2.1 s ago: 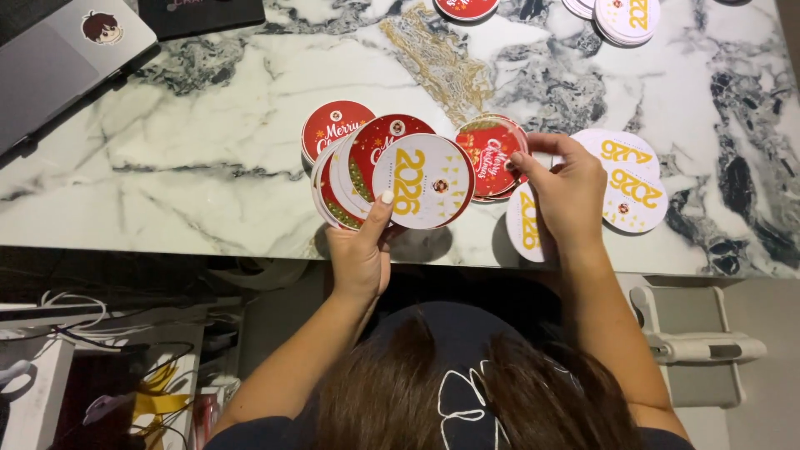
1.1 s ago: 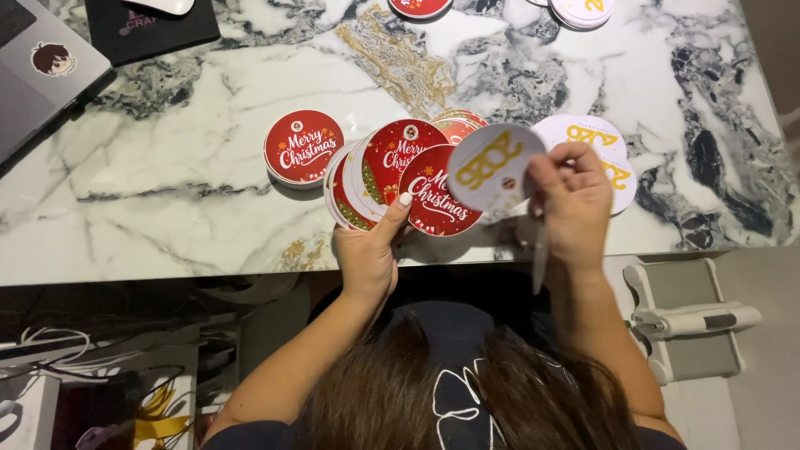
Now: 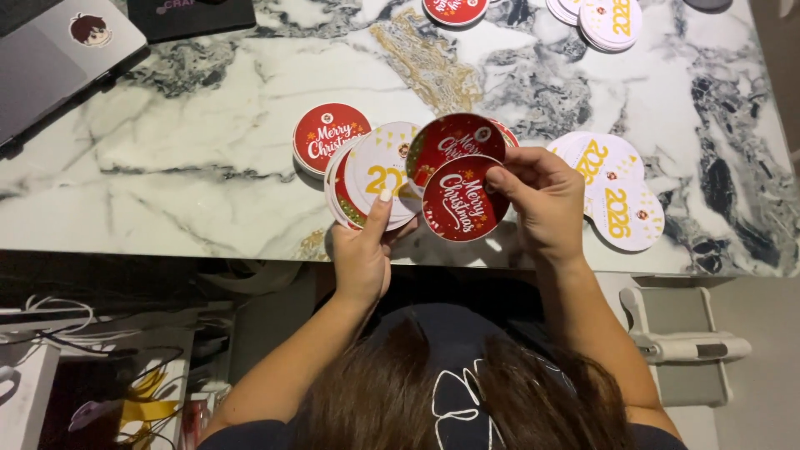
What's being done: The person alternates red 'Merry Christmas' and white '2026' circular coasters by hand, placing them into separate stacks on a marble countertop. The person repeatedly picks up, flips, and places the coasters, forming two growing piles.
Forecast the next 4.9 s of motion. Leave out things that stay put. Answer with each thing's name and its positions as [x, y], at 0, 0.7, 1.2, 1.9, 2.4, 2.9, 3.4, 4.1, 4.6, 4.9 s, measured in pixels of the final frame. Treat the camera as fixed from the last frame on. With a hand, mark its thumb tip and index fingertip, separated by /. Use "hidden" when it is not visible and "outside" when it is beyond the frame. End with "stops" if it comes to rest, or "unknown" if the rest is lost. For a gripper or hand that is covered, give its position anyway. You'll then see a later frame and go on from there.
fanned bunch of red and white coasters: [375, 179] [375, 181] [388, 178] [413, 184] [457, 193] [419, 187] [389, 182] [357, 174] [388, 179] [418, 183]
pair of red Merry Christmas coasters: [460, 177] [428, 195] [501, 160] [527, 143] [527, 143] [527, 143] [527, 143] hidden hidden hidden
white 2026 coaster: [385, 169] [377, 171] [401, 170] [512, 173] [607, 176] stops
red Christmas coaster with gifts: hidden hidden hidden [430, 183] [472, 195] [462, 194] [461, 189] [460, 168] [470, 140] [470, 140]
pair of white 2026 coasters: hidden hidden hidden hidden hidden hidden hidden [373, 169] [452, 190] [450, 200]
left hand: [387, 194]/[380, 180] [405, 199]/[377, 173] [380, 199]/[376, 182] [416, 199]/[411, 183] [466, 207]/[452, 187] [430, 200]/[425, 179] [416, 199]/[400, 180] [370, 192]/[350, 172] [390, 194]/[396, 181] [433, 193]/[420, 179]
right hand: [490, 170]/[501, 155] [471, 205]/[478, 177] [534, 135]/[543, 126] [541, 178]/[560, 166] [561, 175]/[584, 153] [482, 200]/[505, 167] [483, 196]/[508, 173] [490, 181]/[512, 168] [468, 187]/[484, 157] [480, 209]/[492, 189]

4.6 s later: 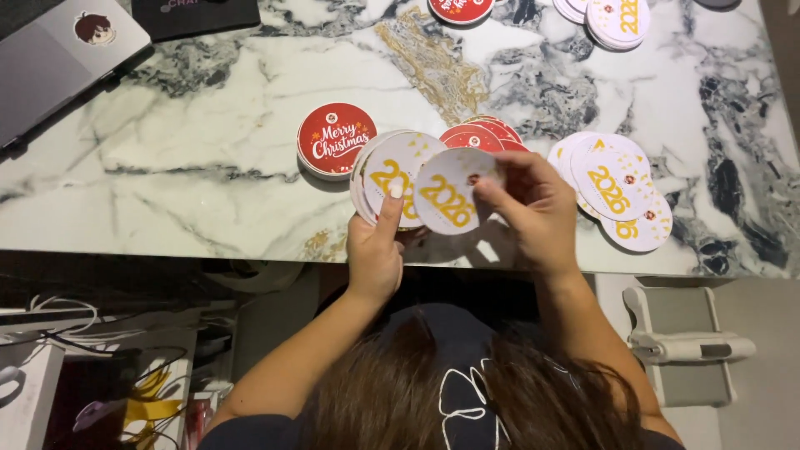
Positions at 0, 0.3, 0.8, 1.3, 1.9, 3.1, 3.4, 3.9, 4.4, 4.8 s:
fanned bunch of red and white coasters: [394, 180] [424, 184] [425, 190] [447, 191] [373, 173] [431, 182] [450, 190] [423, 185] [407, 184] [278, 147]
pair of white 2026 coasters: [458, 191] [457, 201] [492, 207] [620, 174] [616, 179] hidden hidden hidden hidden hidden
red Christmas coaster with gifts: hidden hidden [449, 189] [476, 199] [472, 173] [501, 146] [501, 146] [501, 146] hidden hidden
white 2026 coasters: hidden hidden hidden hidden [385, 168] [632, 159] [614, 169] stops
red Christmas coaster with gifts: hidden hidden hidden hidden hidden [440, 184] [463, 192] [485, 188] [470, 192] [499, 152]
left hand: [395, 195]/[402, 181] [439, 194]/[425, 180] [450, 196]/[439, 180] [452, 207]/[446, 187] [358, 185]/[365, 178] [417, 195]/[424, 178] [450, 198]/[446, 191] [418, 189]/[433, 192] [427, 194]/[426, 191] [273, 166]/[220, 145]
right hand: [474, 188]/[491, 158] [486, 211]/[499, 190] [522, 209]/[543, 190] [600, 179]/[623, 161] [499, 183]/[513, 169] [649, 172]/[697, 145] [572, 181]/[613, 155] [506, 203]/[522, 193] [489, 220]/[515, 211] [511, 161]/[547, 141]

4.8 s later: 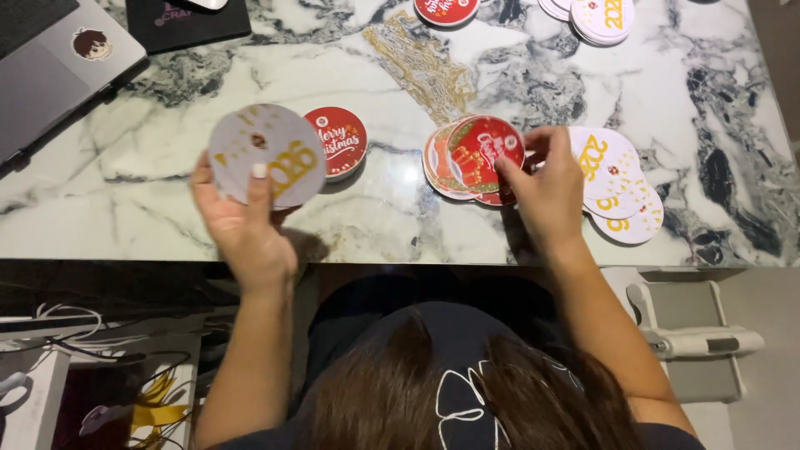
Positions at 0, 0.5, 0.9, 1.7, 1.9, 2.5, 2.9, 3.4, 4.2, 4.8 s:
fanned bunch of red and white coasters: [266, 156] [411, 202] [340, 144] [339, 152] stops
pile of red Merry Christmas coasters: [465, 162] [465, 162] [465, 162] [454, 171] [439, 236] [454, 339] [454, 344] [490, 196] [441, 15] [435, 13]
pile of white 2026 coasters: [612, 181] [612, 181] [612, 181] [580, 174] [569, 236] [666, 217] [653, 206] [576, 212] [665, 15] [639, 25]
left hand: [261, 175]/[209, 156] [317, 136]/[295, 95] [325, 150]/[317, 101] [494, 205]/[484, 164] [454, 307]/[470, 221] [420, 357]/[457, 296] [411, 382]/[457, 327] [495, 200]/[519, 173] [475, 49]/[457, 2] [460, 20]/outside
right hand: [497, 162]/[531, 140] [422, 214]/[434, 186] [451, 217]/[458, 172] [530, 206]/[550, 149] [537, 315]/[537, 211] [646, 227]/[740, 204] [638, 238]/[727, 223] [560, 234]/[612, 205] [664, 49]/[676, 1] [606, 46]/[625, 17]

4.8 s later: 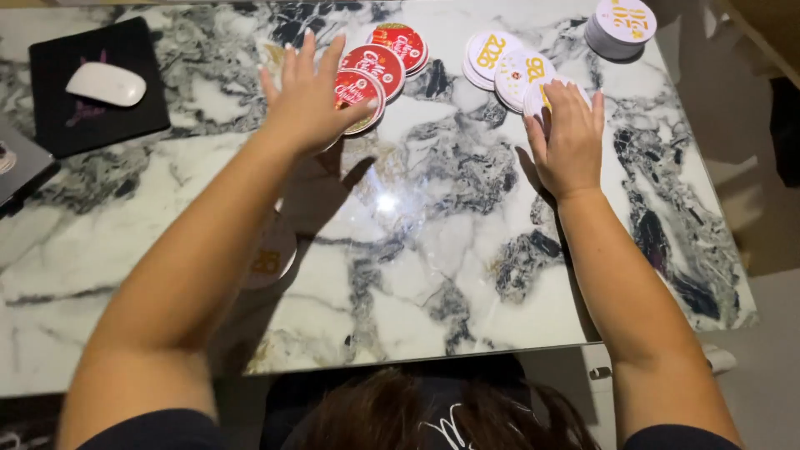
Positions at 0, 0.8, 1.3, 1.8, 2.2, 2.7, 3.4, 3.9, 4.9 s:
thick stack of mixed coasters: [266, 252] [296, 279] [366, 293] [299, 297] [285, 316] [274, 332] [259, 380] stops
white 2026 coaster: hidden [310, 269] [399, 279] [326, 273] [326, 282] [331, 284] [523, 223] [543, 253] [543, 253]
red Merry Christmas coaster: hidden hidden hidden hidden hidden hidden [294, 254] [327, 250] [354, 262]
left hand: [378, 107]/[339, 38] [336, 301]/[270, 246] [385, 294]/[354, 249] [312, 282]/[265, 235] [326, 286]/[277, 240] [323, 288]/[279, 254] [255, 250]/[254, 242] [307, 239]/[295, 234] [291, 268]/[266, 229]
right hand: [530, 118]/[545, 90] [319, 276]/[330, 212] [408, 272]/[436, 247] [356, 276]/[369, 231] [352, 285]/[365, 254] [352, 290]/[366, 263] [545, 232]/[583, 214] [348, 251]/[366, 223] [361, 269]/[372, 241]

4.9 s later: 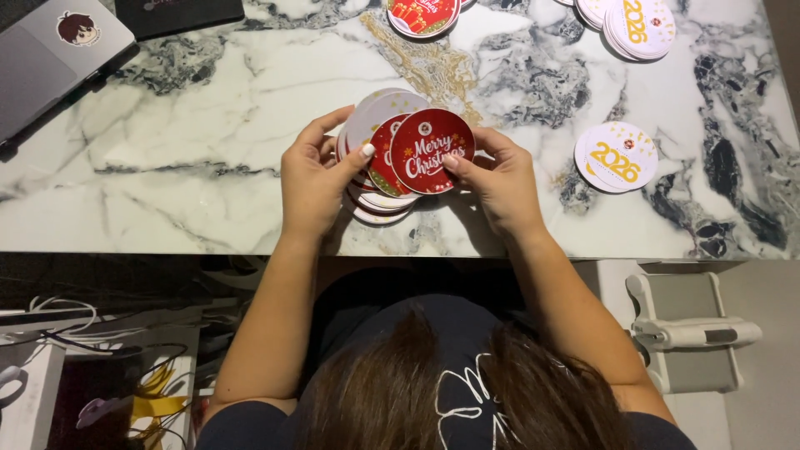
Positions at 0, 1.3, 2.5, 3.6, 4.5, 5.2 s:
small bunch of mixed coasters: [381, 140] [458, 174] [458, 174] [450, 184] [416, 148] [439, 188]
white 2026 coaster: hidden [511, 159] [510, 176] [627, 160] stops
red Christmas coaster with gifts: hidden hidden hidden [497, 170] [494, 152] [511, 131]
white 2026 coasters: hidden hidden hidden hidden [420, 140] [487, 171]
left hand: [372, 151]/[349, 111] [455, 174]/[427, 125] [451, 168]/[437, 172] [450, 174]/[436, 168] [392, 155]/[370, 135] [433, 172]/[422, 147]
right hand: [439, 158]/[451, 132] [525, 162]/[554, 146] [537, 190]/[560, 168] [518, 161]/[533, 146] [517, 148]/[532, 145] [501, 179]/[519, 169]

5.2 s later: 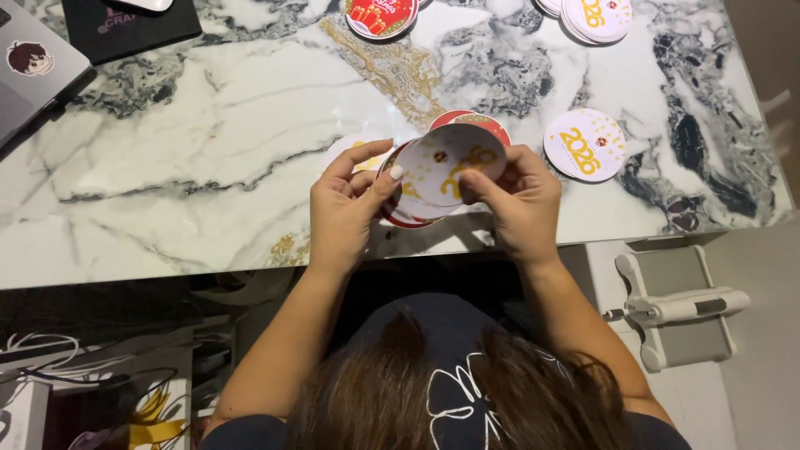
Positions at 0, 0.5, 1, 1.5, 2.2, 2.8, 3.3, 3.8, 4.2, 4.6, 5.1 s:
thick stack of mixed coasters: [352, 160] [352, 160] [361, 179] [335, 190] [354, 149] stops
small bunch of mixed coasters: [406, 188] [471, 146] [471, 139] stops
white 2026 coasters: [452, 166] [618, 126] [591, 141] [591, 141] [591, 141] [591, 141] hidden hidden hidden hidden hidden
pair of white 2026 coasters: hidden hidden [364, 173] [364, 170] [452, 170] [475, 157] [619, 127] [635, 126] [600, 138] stops
red Christmas coaster with gifts: hidden hidden hidden hidden hidden [413, 167] [445, 169] [438, 162] [458, 178] [447, 179] [443, 176]
left hand: [398, 172]/[386, 148] [459, 126]/[454, 102] [362, 207]/[329, 149] [352, 181]/[330, 136] [397, 177]/[405, 159] [403, 168]/[393, 143] [406, 167]/[366, 153] [401, 157]/[393, 130] [425, 171]/[409, 145] [417, 170]/[407, 153] [361, 161]/[359, 140]
right hand: [468, 174]/[484, 162] [625, 134]/[677, 103] [471, 173]/[477, 153] [378, 184]/[398, 144] [470, 168]/[473, 162] [495, 168]/[508, 158] [631, 145]/[668, 132] [649, 145]/[680, 138] [545, 165]/[571, 137] [483, 179]/[496, 157] [475, 176]/[495, 169]

